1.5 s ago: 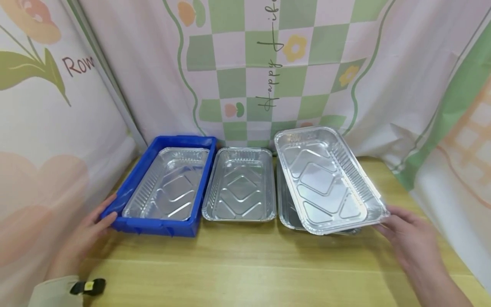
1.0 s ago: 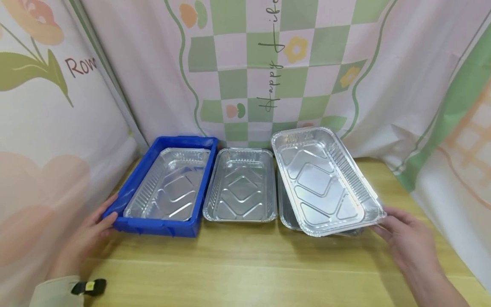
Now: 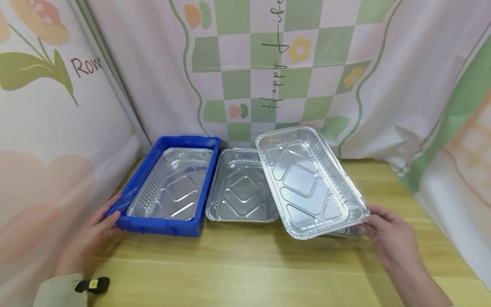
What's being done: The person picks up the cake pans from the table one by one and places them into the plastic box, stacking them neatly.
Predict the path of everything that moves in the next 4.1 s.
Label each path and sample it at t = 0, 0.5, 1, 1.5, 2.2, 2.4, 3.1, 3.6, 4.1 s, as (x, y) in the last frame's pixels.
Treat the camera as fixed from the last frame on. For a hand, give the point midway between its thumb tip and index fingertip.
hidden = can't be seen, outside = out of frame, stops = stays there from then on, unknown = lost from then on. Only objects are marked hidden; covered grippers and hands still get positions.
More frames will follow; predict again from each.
aluminum foil cake pan: (308, 181) (295, 180) (279, 182) (264, 183) (247, 183) (239, 183) (216, 177) (201, 171) (189, 164)
right hand: (371, 211) (358, 209) (341, 208) (326, 208) (310, 207) (304, 207) (279, 201) (261, 197) (246, 192)

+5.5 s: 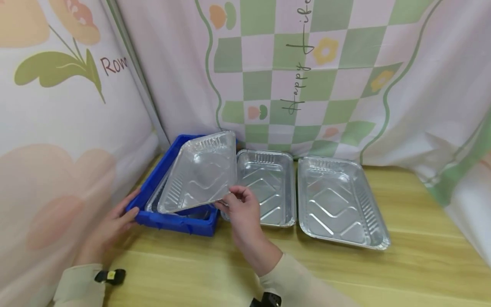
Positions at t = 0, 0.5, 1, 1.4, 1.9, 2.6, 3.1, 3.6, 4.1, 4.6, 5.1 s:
aluminum foil cake pan: (200, 172) (191, 173) (189, 175) (188, 176) (188, 178) stops
right hand: (235, 194) (223, 193) (216, 195) (213, 201) (216, 210) (265, 222) (317, 224) (377, 224) (411, 218) (405, 221) (397, 224)

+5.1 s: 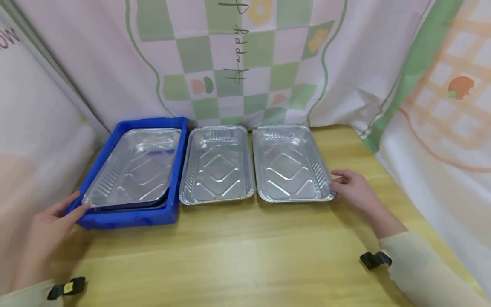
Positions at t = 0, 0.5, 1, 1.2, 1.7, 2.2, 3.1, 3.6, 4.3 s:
aluminum foil cake pan: (290, 163) (290, 165) (289, 166) (292, 167) (295, 163) (287, 160) (270, 154) (261, 152) (237, 152)

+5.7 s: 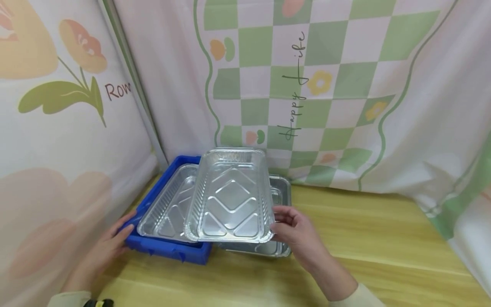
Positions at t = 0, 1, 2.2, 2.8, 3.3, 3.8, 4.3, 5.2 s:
aluminum foil cake pan: (232, 195) (196, 191) (186, 198) stops
right hand: (280, 219) (239, 211) (213, 217) (222, 221) (246, 215) (276, 218) (304, 225) (302, 237)

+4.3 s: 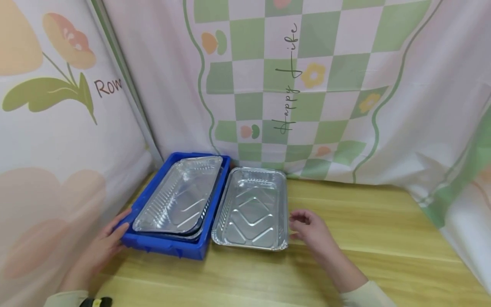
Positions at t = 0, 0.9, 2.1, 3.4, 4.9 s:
aluminum foil cake pan: (252, 208) (252, 208) (254, 210) (258, 208) (250, 196)
right hand: (300, 218) (298, 231) (301, 232) (307, 230) (304, 224)

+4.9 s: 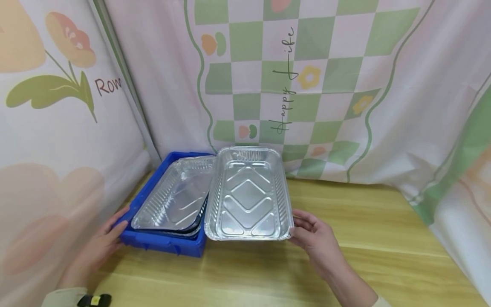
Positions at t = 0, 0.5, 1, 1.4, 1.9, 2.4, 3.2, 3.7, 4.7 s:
aluminum foil cake pan: (249, 193) (245, 185) (236, 181) (237, 181) (222, 181) (207, 179) (192, 180) (191, 183) (190, 191)
left hand: (138, 213) (138, 214) (138, 214) (150, 213) stops
right hand: (300, 221) (296, 216) (287, 213) (286, 214) (270, 212) (253, 209) (234, 206) (228, 206) (226, 212)

